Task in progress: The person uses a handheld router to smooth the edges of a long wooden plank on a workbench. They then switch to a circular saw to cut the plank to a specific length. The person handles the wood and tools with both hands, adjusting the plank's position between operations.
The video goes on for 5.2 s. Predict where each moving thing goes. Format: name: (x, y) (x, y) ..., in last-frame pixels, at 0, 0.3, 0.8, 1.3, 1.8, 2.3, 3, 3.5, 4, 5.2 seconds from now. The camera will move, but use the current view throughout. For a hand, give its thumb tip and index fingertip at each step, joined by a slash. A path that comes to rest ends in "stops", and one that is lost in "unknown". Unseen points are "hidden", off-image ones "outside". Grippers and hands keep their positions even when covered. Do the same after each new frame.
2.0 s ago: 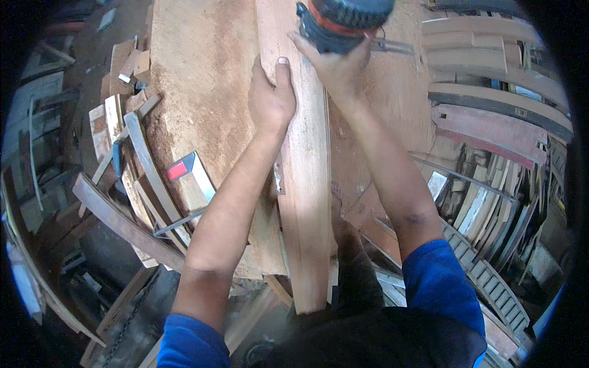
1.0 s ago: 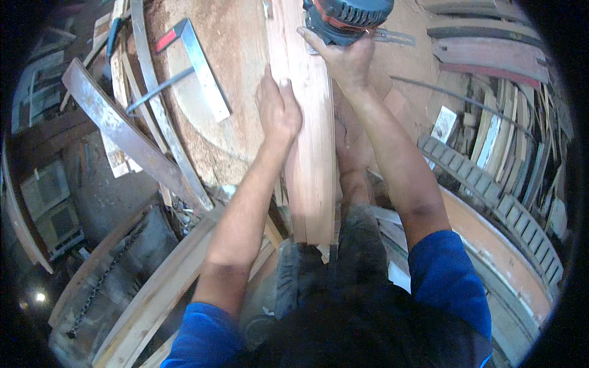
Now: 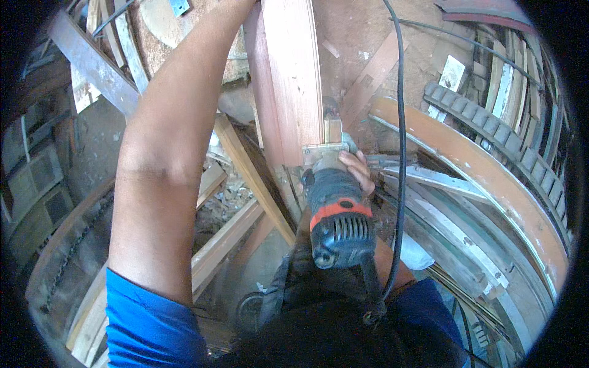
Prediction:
handheld router with red band: (338, 210) (342, 205) (343, 92) outside hidden hidden hidden hidden hidden hidden
long plank with dark patch: (285, 64) (284, 63) (279, 16) outside outside hidden hidden hidden hidden hidden
right hand: (316, 168)/(335, 147) (319, 163)/(337, 141) (302, 89)/(324, 63) outside unknown

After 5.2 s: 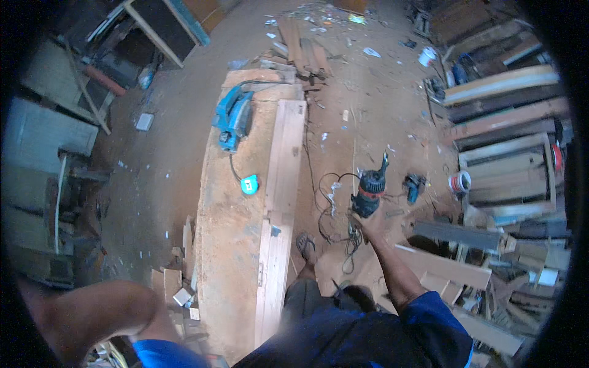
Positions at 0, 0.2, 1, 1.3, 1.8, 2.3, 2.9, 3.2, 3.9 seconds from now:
handheld router with red band: (369, 191) (400, 241) (428, 307) outside outside (348, 328) (343, 269) (350, 265) (341, 303)
long plank with dark patch: (279, 225) (279, 225) (279, 225) (279, 225) (279, 225) (272, 300) (258, 276) (253, 274) (277, 253)
left hand: (95, 244)/(99, 225) (233, 330)/(232, 316) unknown
right hand: (351, 210)/(370, 194) (378, 259)/(398, 248) (399, 310)/(418, 290) (379, 346)/(399, 321) (325, 367)/(333, 351) (352, 339)/(358, 321) (349, 279)/(354, 269) (358, 268)/(360, 259) (273, 303)/(285, 288)

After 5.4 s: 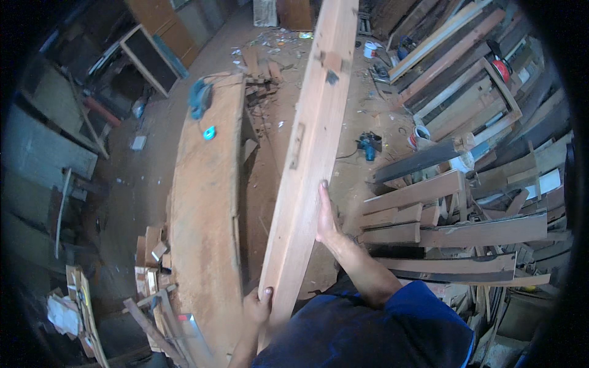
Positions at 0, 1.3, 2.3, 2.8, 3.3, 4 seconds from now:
long plank with dark patch: (308, 166) (427, 20) (456, 26) (458, 12) (451, 8) (457, 13)
long plank with three slots: (451, 57) (451, 57) (451, 57) (451, 57) (472, 57) (484, 78)
left hand: (268, 288)/(267, 295) (409, 66)/(396, 62) (443, 49)/(438, 51) (434, 41)/(434, 45) (444, 38)/(438, 25) (451, 41)/(446, 29)
right hand: (323, 185)/(312, 183) (479, 38)/(492, 47) (495, 37)/(502, 48) (454, 22)/(463, 30) (452, 32)/(458, 38) (466, 58)/(466, 64)

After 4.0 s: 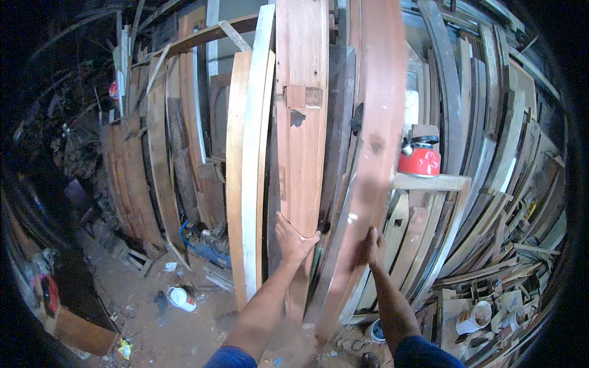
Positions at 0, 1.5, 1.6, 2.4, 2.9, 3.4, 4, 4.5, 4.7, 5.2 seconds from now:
long plank with dark patch: (300, 156) (471, 267) (471, 267) hidden hidden hidden hidden hidden hidden hidden
long plank with three slots: (366, 184) (393, 234) (405, 231) hidden hidden hidden hidden hidden hidden hidden
left hand: (318, 235)/(276, 214) (395, 322)/(390, 305) (409, 324)/(403, 305) unknown
right hand: (374, 230)/(369, 231) (435, 330)/(441, 319) (445, 332)/(452, 320) unknown

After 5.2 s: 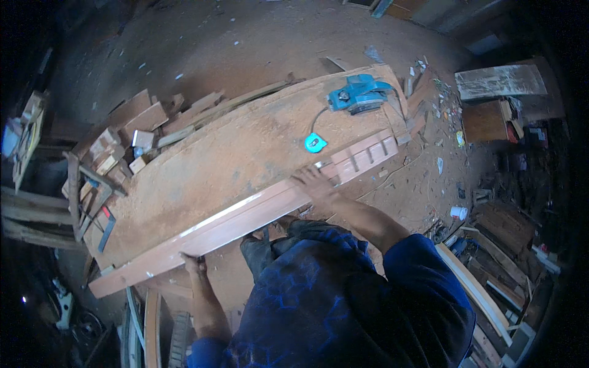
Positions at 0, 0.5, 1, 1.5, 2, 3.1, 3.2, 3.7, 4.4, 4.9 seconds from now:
handheld router with red band: (268, 257) (268, 257) (268, 257) (268, 257) (268, 257) (264, 267) (277, 280) (277, 294) (321, 251) (368, 237)
long plank with three slots: (247, 215) (210, 231) (183, 247) (181, 250) (223, 226) (265, 204) (265, 204) (265, 204) (265, 204) (299, 188)
left hand: (178, 252)/(189, 243) (205, 251)/(210, 253) (175, 276)/(155, 251) (166, 269)/(159, 246) (176, 263)/(165, 236) (226, 222)/(217, 194) (233, 223)/(226, 196) (301, 291)/(302, 287) (308, 206)/(304, 172) (297, 209)/(306, 174)
right hand: (309, 190)/(294, 176) (311, 202)/(302, 168) (235, 229)/(215, 207) (247, 229)/(231, 208) (251, 293)/(263, 286) (258, 279)/(259, 273) (260, 289)/(264, 283) (247, 292)/(268, 282) (296, 247)/(305, 245) (346, 225)/(351, 225)

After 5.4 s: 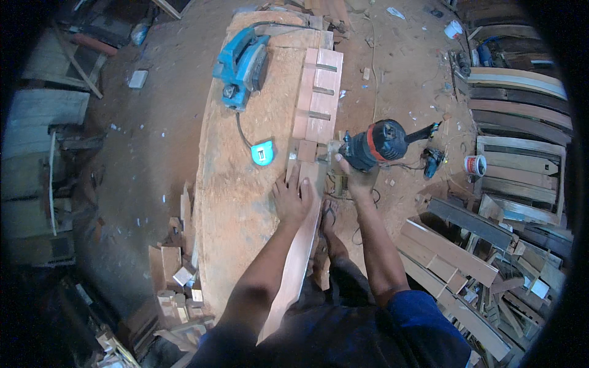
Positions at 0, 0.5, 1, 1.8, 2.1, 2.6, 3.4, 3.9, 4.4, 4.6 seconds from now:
handheld router with red band: (373, 146) (350, 155) (359, 150) (355, 93) (356, 79) (364, 57) (359, 39) (375, 97) (326, 245) (329, 248)
long plank with three slots: (306, 193) (307, 189) (307, 189) (307, 187) (308, 184) (309, 179) (307, 181) (304, 192) (299, 213) (299, 217)
left hand: (307, 183)/(296, 165) (306, 184)/(298, 167) (307, 184)/(298, 166) (303, 185)/(293, 170) (305, 185)/(295, 169) (306, 188)/(297, 172) (303, 192)/(294, 173) (298, 183)/(283, 170) (290, 192)/(287, 181) (290, 191)/(287, 179)
right hand: (337, 156)/(349, 146) (318, 153)/(333, 141) (322, 149)/(335, 134) (321, 100)/(347, 88) (328, 83)/(348, 78) (328, 65)/(354, 57) (329, 43)/(360, 35) (337, 108)/(344, 102) (295, 251)/(306, 236) (291, 247)/(300, 233)

